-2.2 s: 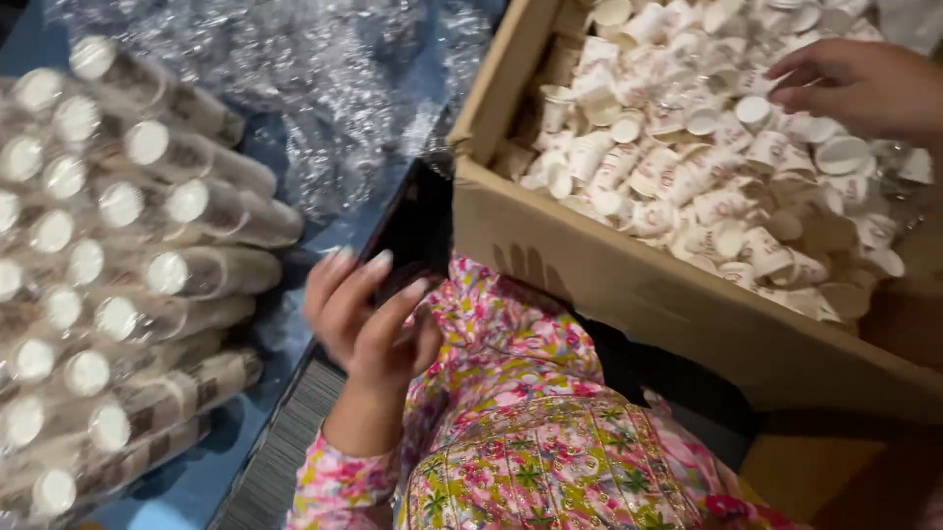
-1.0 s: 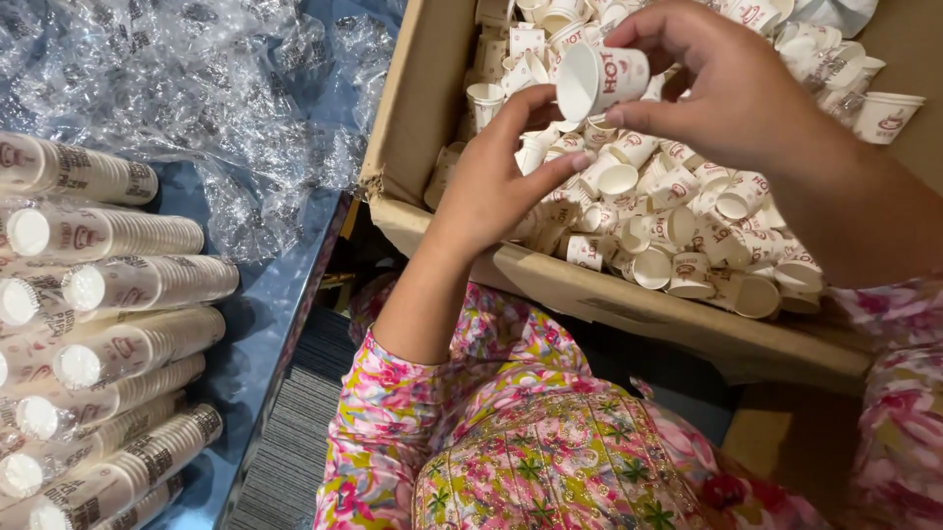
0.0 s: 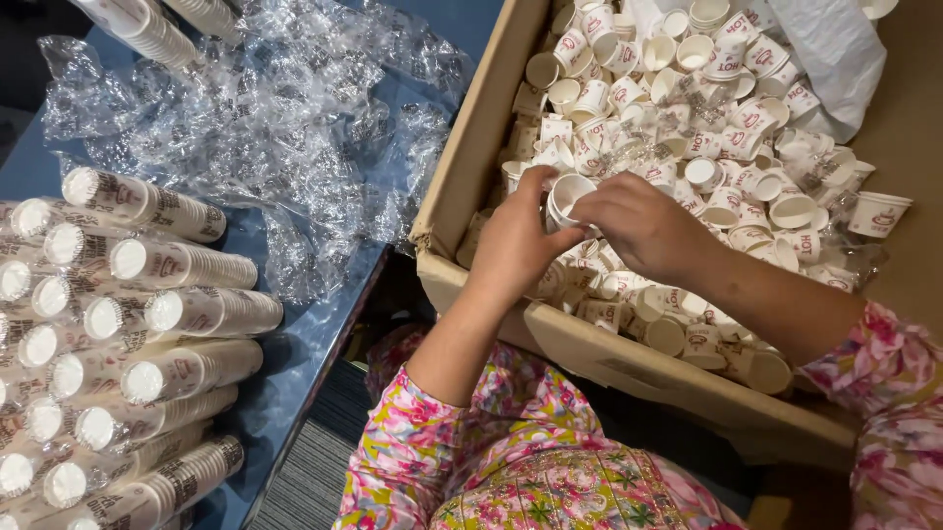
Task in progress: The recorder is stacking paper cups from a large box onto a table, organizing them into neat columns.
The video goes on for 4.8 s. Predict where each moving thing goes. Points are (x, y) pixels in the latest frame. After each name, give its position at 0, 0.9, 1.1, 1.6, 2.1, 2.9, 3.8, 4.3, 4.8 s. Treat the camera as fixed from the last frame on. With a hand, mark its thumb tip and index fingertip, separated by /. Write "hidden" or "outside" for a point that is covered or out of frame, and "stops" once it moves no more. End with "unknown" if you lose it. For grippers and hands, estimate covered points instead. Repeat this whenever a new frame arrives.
stack of paper cups: (567, 205) (561, 195) (563, 195) (588, 242) (569, 198) (574, 204) (566, 203) (565, 189) (573, 198)
white paper cup: hidden hidden (634, 172) (593, 239) (572, 192) hidden hidden hidden hidden
white paper cup: hidden hidden hidden hidden hidden hidden (614, 167) (567, 175) hidden
left hand: (588, 230)/(556, 170) (587, 216)/(558, 161) (587, 219)/(557, 161) (598, 272)/(586, 220) (588, 227)/(568, 172) (595, 233)/(564, 168) (578, 236)/(560, 166) (578, 220)/(559, 147) (578, 231)/(539, 133)
right hand: (597, 226)/(574, 210) (629, 247)/(618, 231) (620, 188)/(638, 146) (588, 244)/(563, 188) (603, 220)/(601, 209) (594, 206)/(578, 158) (622, 177)/(602, 147) (614, 205)/(608, 184) (664, 133)/(661, 122)

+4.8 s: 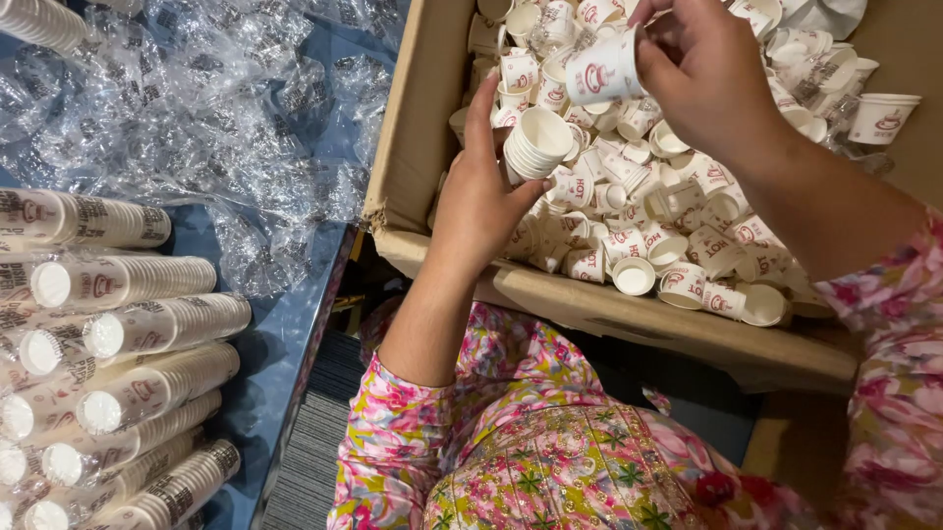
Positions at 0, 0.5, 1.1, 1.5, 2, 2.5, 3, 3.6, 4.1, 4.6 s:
stack of paper cups: (536, 146) (559, 151) (546, 145) (549, 150) (549, 149) (557, 154) (543, 148) (539, 151) (536, 150) (549, 157)
white paper cup: (604, 69) (565, 137) hidden hidden hidden hidden hidden hidden hidden hidden
white paper cup: hidden hidden (594, 74) (559, 117) (555, 122) hidden hidden hidden hidden hidden
white paper cup: hidden hidden hidden hidden hidden (606, 64) (547, 111) hidden hidden hidden
white paper cup: hidden hidden hidden hidden hidden hidden hidden (581, 156) (626, 162) (555, 121)
left hand: (547, 182)/(486, 73) (568, 200)/(555, 102) (557, 188)/(533, 93) (565, 194)/(527, 89) (559, 194)/(535, 103) (563, 200)/(537, 91) (563, 189)/(534, 93) (559, 189)/(529, 91) (553, 192)/(524, 87) (564, 203)/(530, 74)
right hand: (633, 53)/(629, 39) (591, 146)/(598, 137) (613, 88)/(610, 56) (594, 132)/(590, 111) (594, 200)/(592, 187) (602, 95)/(618, 58) (573, 131)/(572, 100) (577, 174)/(589, 146) (632, 173)/(582, 136) (575, 141)/(567, 122)

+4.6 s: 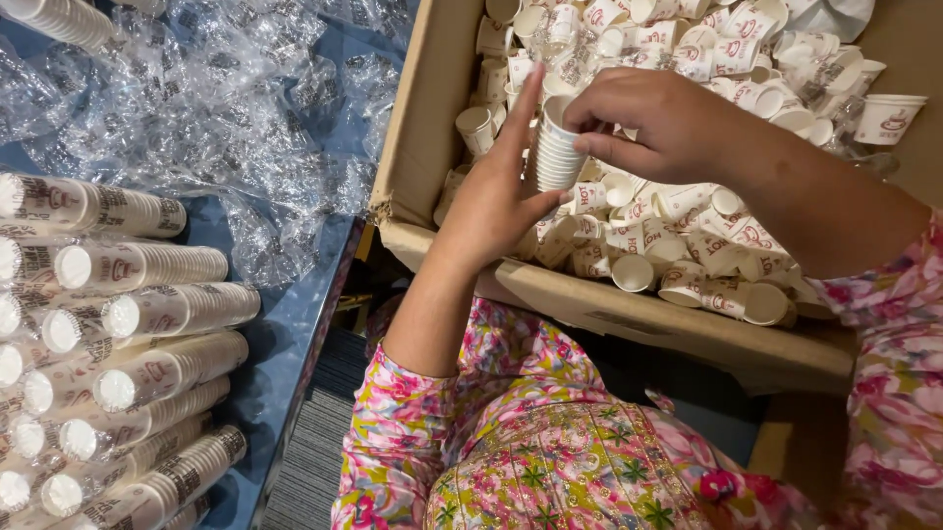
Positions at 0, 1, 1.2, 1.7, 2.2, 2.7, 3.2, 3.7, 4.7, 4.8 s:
stack of paper cups: (558, 153) (566, 152) (554, 134) (559, 138) (559, 148) (552, 145) (543, 141) (564, 148) (553, 140) (553, 142)
white paper cup: hidden hidden hidden (632, 26) (563, 119) hidden hidden hidden hidden hidden
white paper cup: hidden hidden hidden hidden hidden hidden (612, 79) (598, 57) (557, 100) hidden
left hand: (573, 200)/(540, 70) (574, 196)/(551, 78) (570, 183)/(541, 76) (563, 189)/(525, 80) (565, 200)/(548, 87) (560, 195)/(534, 78) (555, 189)/(517, 75) (569, 205)/(545, 76) (564, 195)/(534, 79) (560, 195)/(530, 78)
right hand: (585, 138)/(576, 119) (592, 118)/(571, 104) (590, 142)/(583, 123) (653, 48)/(646, 56) (590, 158)/(590, 140) (594, 233)/(583, 214) (629, 93)/(606, 54) (636, 41)/(616, 19) (613, 200)/(618, 189) (610, 172)/(614, 170)

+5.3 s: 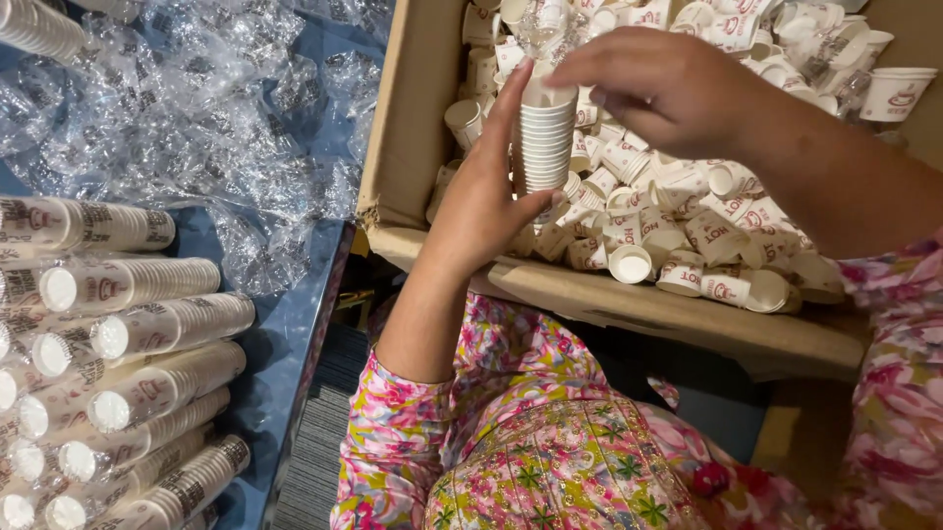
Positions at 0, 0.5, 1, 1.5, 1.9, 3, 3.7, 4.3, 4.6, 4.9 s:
stack of paper cups: (547, 141) (551, 144) (579, 161) (580, 148) (564, 136) (577, 139) (561, 139) (555, 145) (561, 150) (559, 132)
white paper cup: hidden (632, 138) (601, 127) (596, 111) hidden hidden hidden hidden hidden hidden
white paper cup: hidden hidden hidden hidden (644, 137) (592, 104) hidden hidden hidden hidden
white paper cup: hidden hidden hidden hidden hidden hidden (606, 151) (624, 132) (604, 96) (579, 95)
left hand: (561, 199)/(525, 66) (560, 206)/(523, 73) (569, 220)/(556, 86) (570, 219)/(563, 83) (563, 201)/(538, 81) (568, 202)/(563, 107) (533, 188)/(537, 109) (519, 189)/(526, 122) (527, 193)/(536, 119) (545, 194)/(530, 100)
right hand: (601, 99)/(564, 84) (645, 120)/(637, 115) (592, 103)/(575, 90) (670, 138)/(688, 127) (653, 118)/(647, 106) (617, 147)/(615, 131) (613, 142)/(599, 130) (636, 113)/(632, 99) (624, 79)/(616, 65) (585, 126)/(559, 77)

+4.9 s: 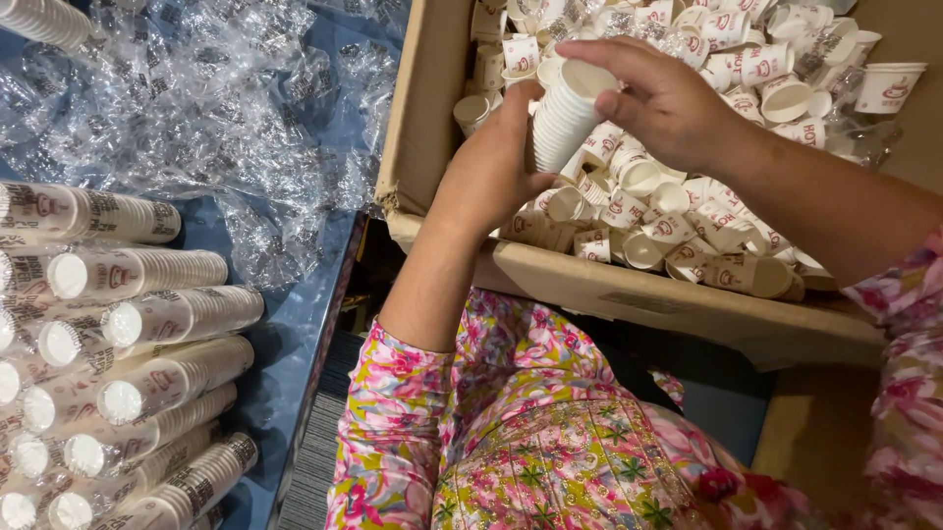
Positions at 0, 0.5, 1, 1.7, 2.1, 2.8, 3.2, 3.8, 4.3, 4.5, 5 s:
stack of paper cups: (566, 122) (561, 113) (567, 149) (573, 139) (568, 105) (594, 93) (595, 121) (610, 70) (658, 9) outside (620, 21)
clear plastic sleeve: hidden hidden hidden hidden hidden hidden (249, 164) (288, 159) (461, 105) (526, 57) (549, 154)
left hand: (550, 185)/(537, 89) (555, 178)/(533, 89) (537, 194)/(551, 120) (546, 194)/(558, 107) (563, 163)/(533, 67) (573, 119)/(523, 50) (240, 163)/(183, 137) (176, 257)/(117, 247) (480, 175)/(362, 101) (587, 140)/(563, 43) (568, 131)/(557, 105)
right hand: (592, 115)/(567, 66) (598, 173)/(596, 137) (633, 63)/(602, 76) (616, 75)/(607, 72) (612, 88)/(588, 40) (591, 171)/(645, 21) (599, 179)/(629, 40) (633, 143)/outside (671, 52)/outside (663, 95)/outside (642, 57)/outside

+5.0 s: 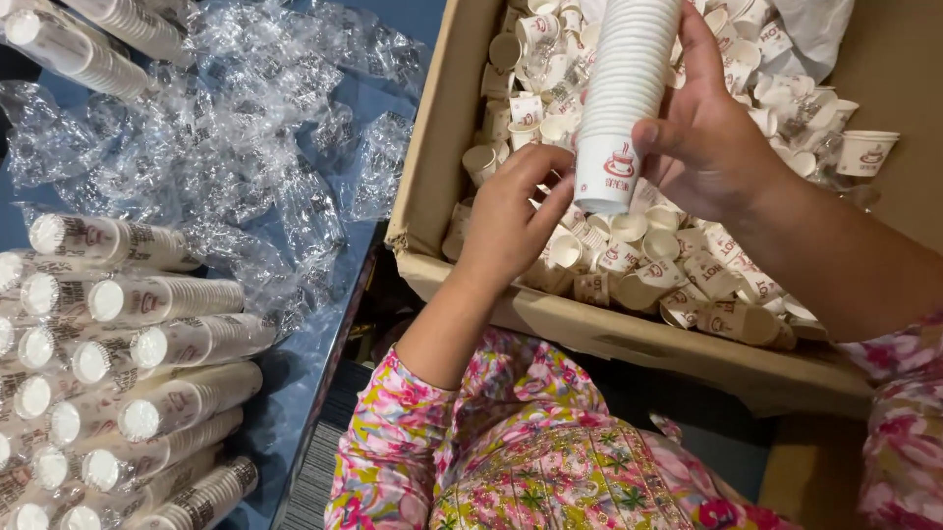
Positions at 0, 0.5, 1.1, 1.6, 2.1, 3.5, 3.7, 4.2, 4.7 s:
stack of paper cups: (625, 96) (660, 68) (638, 88) (618, 99) (590, 128) (548, 193) (550, 190) (559, 220) (538, 213)
clear plastic sleeve: (560, 206) (564, 204) (568, 212) (546, 228) (534, 219) (565, 204) (567, 198) (558, 202) (537, 204)
left hand: (577, 187)/(567, 164) (553, 156)/(547, 161) (553, 174)/(535, 153) (538, 166)/(528, 145) (532, 158)/(524, 122) (578, 217)/(546, 155) (582, 215)/(544, 149) (548, 188)/(542, 175) (526, 168)/(514, 151)
right hand: (644, 128)/(684, 6) (661, 87)/outside (648, 96)/outside (604, 152)/(712, 44) (569, 194)/(649, 80) (585, 181)/(575, 174) (586, 174)/(581, 162) (595, 179)/(599, 154) (553, 241)/(554, 195)

